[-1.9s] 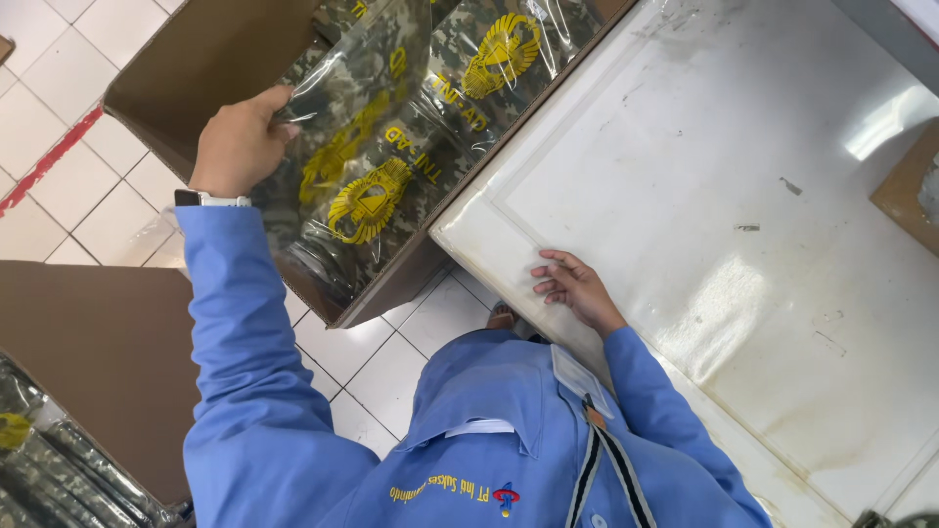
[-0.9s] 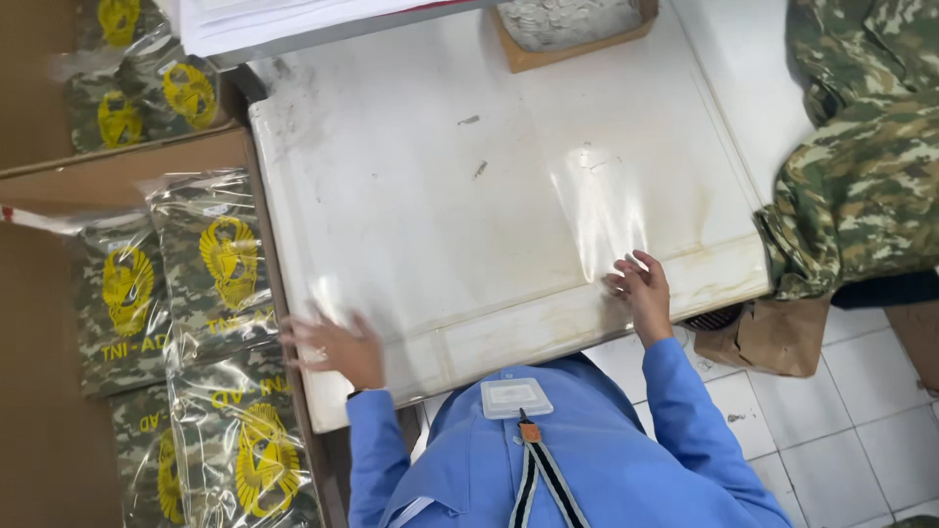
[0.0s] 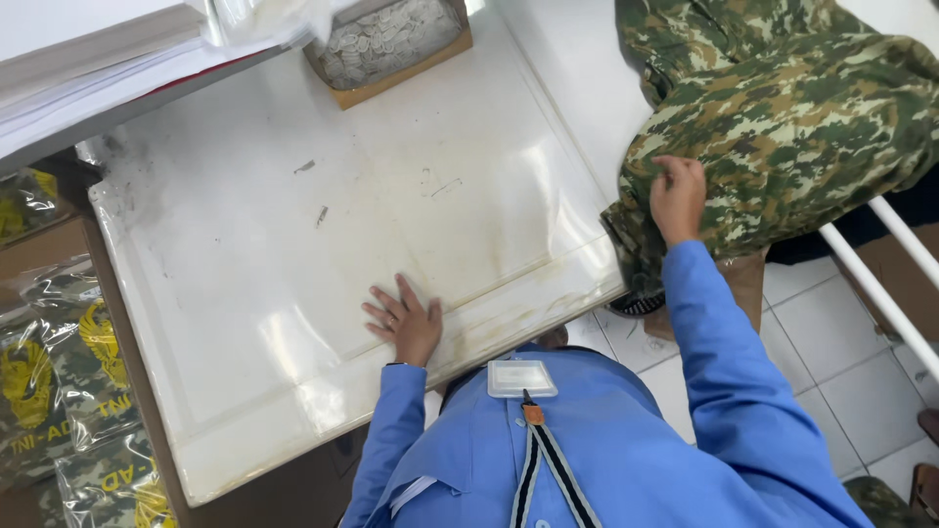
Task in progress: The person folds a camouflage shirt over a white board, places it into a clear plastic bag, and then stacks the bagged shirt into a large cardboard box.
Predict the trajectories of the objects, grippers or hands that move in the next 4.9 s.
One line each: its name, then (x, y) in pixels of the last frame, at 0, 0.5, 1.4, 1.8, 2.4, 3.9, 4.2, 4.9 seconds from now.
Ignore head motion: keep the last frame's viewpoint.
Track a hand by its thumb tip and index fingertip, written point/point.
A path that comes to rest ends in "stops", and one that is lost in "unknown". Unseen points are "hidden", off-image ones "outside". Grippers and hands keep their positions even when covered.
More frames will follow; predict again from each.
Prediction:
loose camouflage shirt: (792, 139) (807, 132) (919, 174) outside (752, 281) hidden (309, 197) (405, 256)
left hand: (437, 310)/(399, 287) (501, 302)/(453, 283) (696, 228)/(686, 212) (667, 229)/(671, 204) (766, 291)/(734, 291) unknown
right hand: (666, 187)/(656, 173) (646, 104)/(663, 96) outside outside (751, 268)/(736, 246) unknown

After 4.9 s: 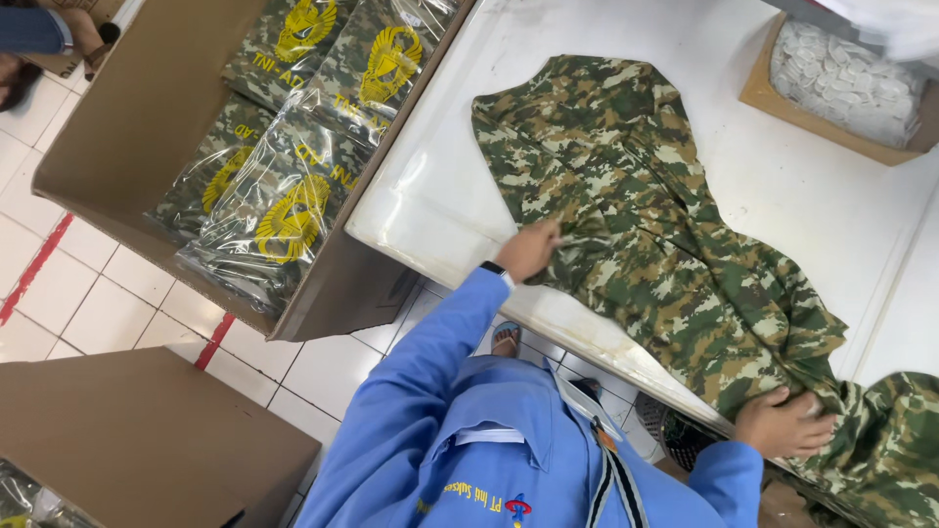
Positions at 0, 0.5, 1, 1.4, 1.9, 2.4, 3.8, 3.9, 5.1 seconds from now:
loose camouflage shirt: (660, 242) (647, 237) (588, 266) (608, 305) (613, 275) (621, 274) (644, 248) (649, 250) (642, 234)
left hand: (558, 249)/(558, 257) (431, 216)/(427, 222) (401, 298)/(396, 277) (512, 248)/(508, 221) (500, 185)/(494, 155) (518, 177)/(513, 147) (425, 234)/(415, 235) (421, 228)/(417, 229) outside
right hand: (792, 398)/(805, 404) (792, 402)/(797, 412) (770, 442)/(776, 424) (744, 406)/(787, 379) (855, 323)/(910, 320) (909, 267)/(921, 259) (811, 410)/(820, 423) (821, 433)/(826, 450) (790, 408)/(820, 401)

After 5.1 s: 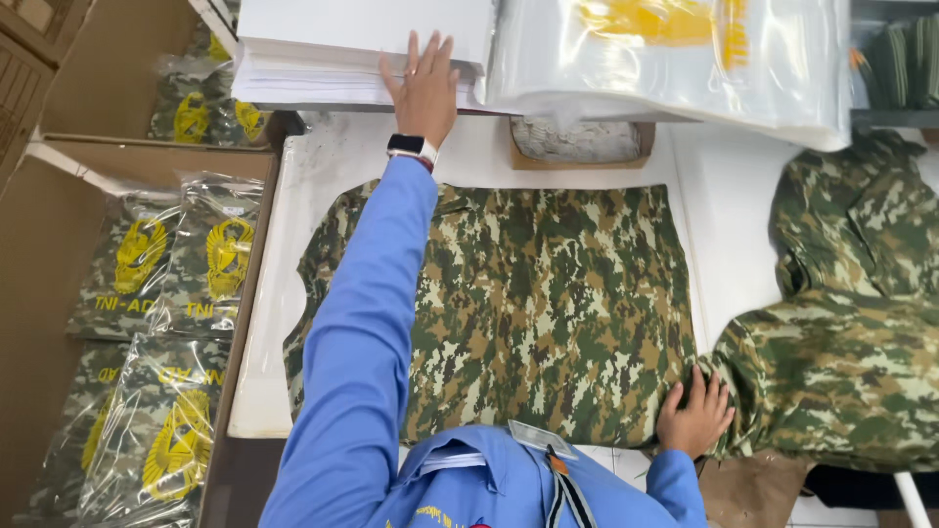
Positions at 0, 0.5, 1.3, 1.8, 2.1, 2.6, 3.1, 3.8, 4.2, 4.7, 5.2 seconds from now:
white folding board: (367, 22) (363, 27) (358, 13) (513, 276) (538, 333) (541, 327) (547, 325) (438, 296) (425, 304) (391, 310) (374, 306)
left hand: (456, 80)/(452, 46) (459, 71)/(454, 51) (427, 51)/(424, 37) (539, 394)/(548, 382) (433, 396)/(422, 366) (302, 398)/(278, 381) (303, 396)/(280, 380) (310, 421)/(277, 406) (317, 418)/(284, 402) (435, 385)/(414, 354) (578, 391)/(567, 352)
right hand: (681, 395)/(697, 377) (680, 390)/(696, 373) (658, 351)/(666, 327) (573, 318)/(592, 302) (599, 383)/(613, 376) (608, 376)/(617, 382) (631, 380)/(632, 373) (504, 331)/(509, 321) (497, 331)/(501, 322) (536, 352)/(547, 329) (906, 514)/(881, 486)

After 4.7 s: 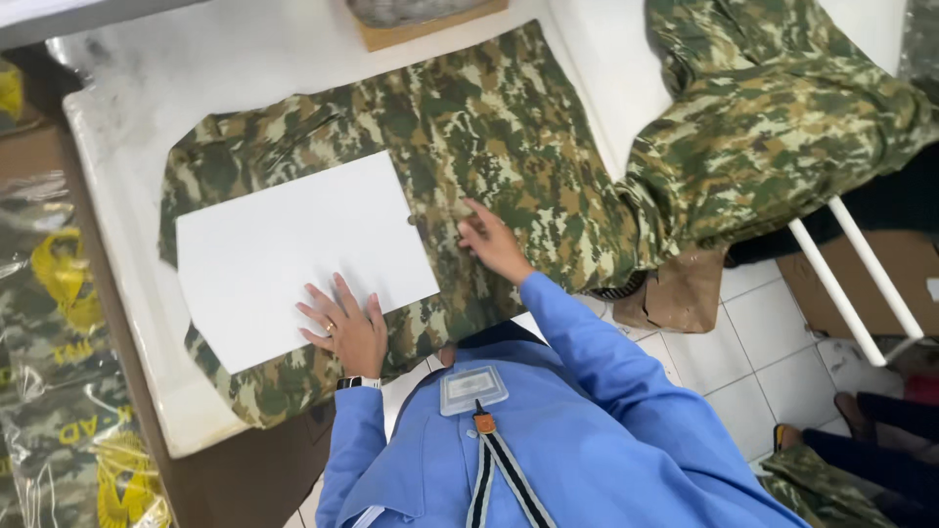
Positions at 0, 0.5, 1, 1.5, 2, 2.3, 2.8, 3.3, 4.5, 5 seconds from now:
white folding board: (305, 257) (336, 278) stops
stack of bagged camouflage shirts: hidden hidden outside outside outside outside outside outside (909, 39) outside
left hand: (375, 306)/(338, 285) (516, 255)/(493, 222) (723, 176)/(743, 180) (771, 101)/(792, 108) outside outside outside outside outside outside
right hand: (463, 234)/(467, 208) (805, 247)/(784, 234) (937, 255)/(913, 236) outside/(938, 215) outside outside outside outside outside outside

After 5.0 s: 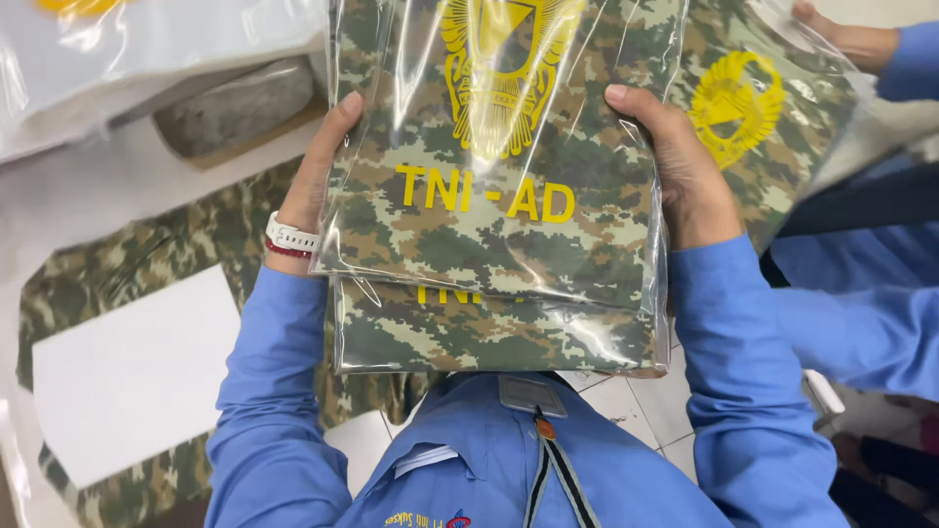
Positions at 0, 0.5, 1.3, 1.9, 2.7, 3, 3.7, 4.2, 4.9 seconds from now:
stack of bagged camouflage shirts: (499, 154) (360, 315) outside outside outside outside outside hidden hidden
left hand: (357, 107)/(388, 103) (330, 414)/(336, 389) outside outside (11, 507)/(26, 503) (29, 502)/(41, 498) outside (128, 491)/(149, 469) (416, 141)/(439, 136)
right hand: (612, 100)/(604, 116) (425, 314)/(430, 280) (115, 519)/(141, 480) outside outside outside outside (368, 444)/(367, 430) (860, 289)/(861, 281)

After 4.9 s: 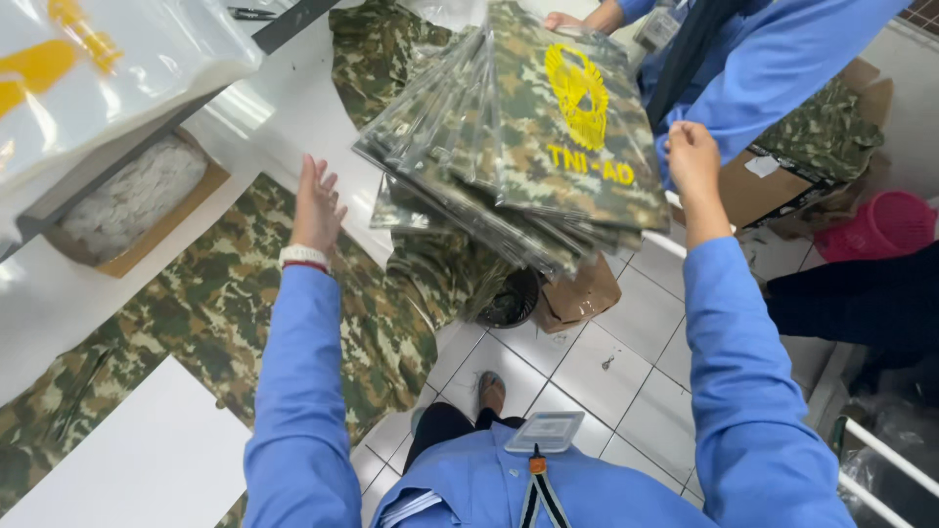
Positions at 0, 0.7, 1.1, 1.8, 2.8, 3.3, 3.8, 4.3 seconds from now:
stack of bagged camouflage shirts: (528, 139) (509, 158) (482, 155) (450, 194) (384, 149) (393, 252) (341, 488) outside
left hand: (304, 168)/(324, 170) (388, 74)/(389, 111) (391, 103)/(387, 130) (369, 216)/(355, 194) (281, 170)/(289, 196) (309, 373)/(314, 365) outside outside
right hand: (675, 134)/(673, 131) (591, 98)/(583, 118) (537, 106)/(554, 116) (546, 141)/(499, 173) (437, 137)/(446, 130) (449, 243)/(441, 216) (412, 433)/(379, 355) outside

